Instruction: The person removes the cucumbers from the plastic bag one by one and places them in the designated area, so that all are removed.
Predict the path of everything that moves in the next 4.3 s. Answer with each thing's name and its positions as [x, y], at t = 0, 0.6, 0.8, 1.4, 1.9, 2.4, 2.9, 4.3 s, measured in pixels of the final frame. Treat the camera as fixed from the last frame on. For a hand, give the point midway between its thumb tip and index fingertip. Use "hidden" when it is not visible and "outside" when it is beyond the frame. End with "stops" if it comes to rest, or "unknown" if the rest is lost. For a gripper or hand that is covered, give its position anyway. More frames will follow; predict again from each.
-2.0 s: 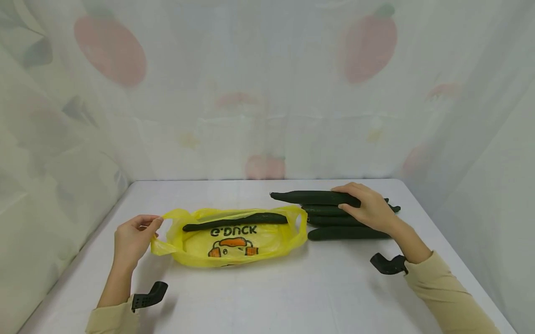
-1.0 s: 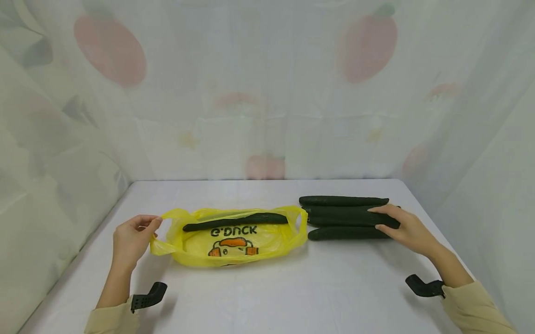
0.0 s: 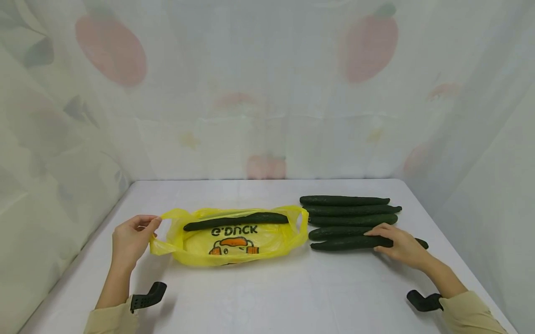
right hand: [367, 244] [366, 244] [366, 245] [365, 246] [361, 238] [347, 232] [323, 231] [241, 225]

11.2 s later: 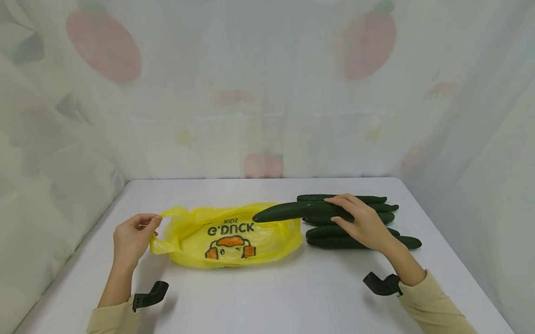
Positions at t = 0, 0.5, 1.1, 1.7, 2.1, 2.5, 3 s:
curved dark green cucumber: [316, 210] [338, 221] [355, 243] [366, 252] [370, 253] stops
right hand: [325, 212] [349, 224] [364, 246] [370, 254] [374, 255] stops

